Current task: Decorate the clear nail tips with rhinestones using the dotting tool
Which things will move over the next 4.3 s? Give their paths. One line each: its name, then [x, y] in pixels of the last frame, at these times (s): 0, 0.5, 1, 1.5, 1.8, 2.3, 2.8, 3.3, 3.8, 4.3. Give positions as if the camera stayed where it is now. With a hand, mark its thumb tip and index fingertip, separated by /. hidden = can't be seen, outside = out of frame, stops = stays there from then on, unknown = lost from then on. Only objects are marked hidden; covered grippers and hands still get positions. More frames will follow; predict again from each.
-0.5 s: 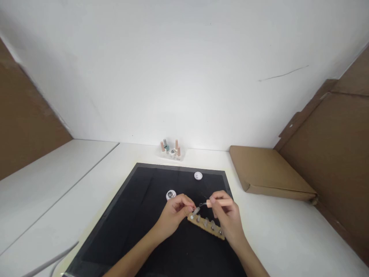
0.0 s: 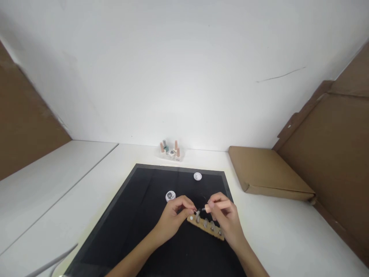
peach-handled nail brush tool: [215, 206] [210, 213] [215, 207] [215, 209] [219, 207] [228, 202] [233, 201] [231, 196] [227, 197] [230, 199]
clear nail tip on metal holder: [197, 213] [195, 212] [193, 209] [193, 210] [194, 205] [190, 204] [194, 216] [197, 214] [194, 216] [194, 216]
left hand: [209, 209]/[206, 213] [210, 208]/[205, 212] [210, 206]/[205, 211] [210, 206]/[206, 211] [207, 202]/[205, 207] [207, 206]/[206, 206] [210, 215]/[212, 220] [209, 213]/[212, 221] [203, 221]/[210, 210] [207, 225]/[209, 229]
right hand: [222, 199]/[219, 217] [218, 207]/[215, 220] [222, 202]/[215, 215] [221, 203]/[217, 217] [225, 200]/[221, 215] [237, 194]/[232, 207] [242, 193]/[237, 205] [239, 189]/[235, 200] [234, 189]/[232, 201] [238, 191]/[235, 205]

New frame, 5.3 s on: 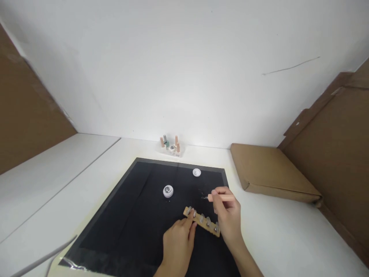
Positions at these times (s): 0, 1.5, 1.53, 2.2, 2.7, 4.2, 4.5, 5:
peach-handled nail brush tool: [219, 198] [224, 196] [222, 196] [202, 199] [204, 198] [205, 202] stops
clear nail tip on metal holder: [195, 214] [193, 198] [193, 198] [190, 202] [192, 199] stops
left hand: [204, 223]/[209, 213] [209, 200]/[211, 198] [209, 200]/[211, 198] [204, 203]/[200, 203] stops
right hand: [227, 190]/[222, 203] [233, 190]/[228, 200] [231, 191]/[227, 200] [208, 197]/[204, 202] [209, 196]/[205, 203] [212, 202]/[208, 204] [212, 201]/[207, 204] [211, 200]/[207, 199]

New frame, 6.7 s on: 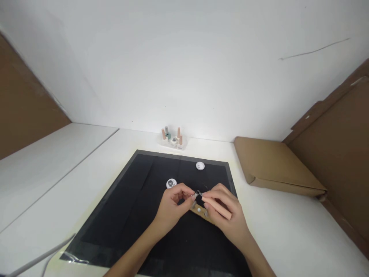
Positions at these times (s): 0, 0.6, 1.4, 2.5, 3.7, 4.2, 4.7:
peach-handled nail brush tool: [214, 205] [213, 207] [215, 207] [220, 200] [223, 198] [222, 201] [225, 198]
clear nail tip on metal holder: [196, 194] [196, 195] [196, 195] [198, 196] [201, 202] [203, 202] [204, 204]
left hand: [212, 197]/[208, 198] [214, 199]/[208, 199] [213, 197]/[208, 199] [210, 197]/[210, 199] [209, 202]/[212, 206] stops
right hand: [222, 202]/[215, 199] [221, 204]/[211, 201] [223, 204]/[210, 206] [228, 196]/[222, 215] [230, 193]/[229, 203] [228, 196]/[228, 210] [233, 193]/[231, 203]

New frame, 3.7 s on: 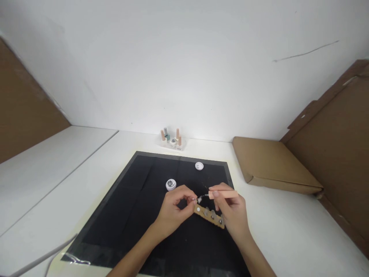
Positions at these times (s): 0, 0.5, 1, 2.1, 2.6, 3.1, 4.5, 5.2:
peach-handled nail brush tool: [220, 195] [219, 197] [222, 195] [220, 198] [224, 198] [221, 197] [219, 204] [218, 206]
right hand: [226, 190]/[225, 200] [224, 192]/[224, 206] [229, 189]/[227, 199] [226, 193]/[225, 205] [230, 192]/[229, 204] [227, 193]/[225, 202] [225, 199]/[219, 201] [222, 203]/[215, 200]

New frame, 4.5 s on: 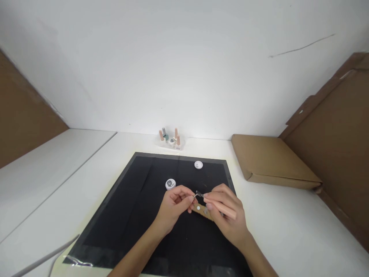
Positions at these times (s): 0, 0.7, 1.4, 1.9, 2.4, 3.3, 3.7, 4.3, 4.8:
peach-handled nail brush tool: [217, 205] [215, 207] [220, 207] [220, 210] [223, 210] [225, 205] [224, 205] [221, 212] [225, 202]
clear nail tip on metal holder: [197, 194] [196, 194] [197, 199] [197, 200] [198, 204] [199, 207] stops
left hand: [211, 197]/[208, 199] [210, 196]/[206, 199] [212, 202]/[207, 201] [211, 202]/[208, 200] [211, 205]/[208, 203] [212, 209]/[208, 208] stops
right hand: [223, 199]/[216, 201] [220, 203]/[213, 200] [224, 202]/[217, 205] [223, 207]/[218, 211] [225, 206]/[221, 213] [228, 199]/[221, 210] [228, 201]/[222, 211] [225, 206]/[221, 222] [230, 199]/[222, 210]

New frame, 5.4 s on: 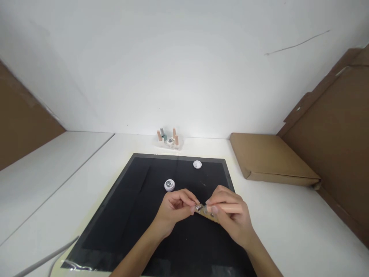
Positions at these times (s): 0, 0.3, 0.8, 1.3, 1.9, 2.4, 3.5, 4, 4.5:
peach-handled nail brush tool: [221, 208] [222, 212] [226, 214] [222, 212] [225, 213] [223, 211] [225, 211] stops
right hand: [226, 202]/[220, 216] [225, 205]/[221, 215] [228, 206]/[225, 222] [226, 205]/[221, 216] [227, 205]/[224, 220] [227, 204]/[222, 217] [228, 206]/[223, 219] [229, 206]/[230, 228] [230, 205]/[230, 226]

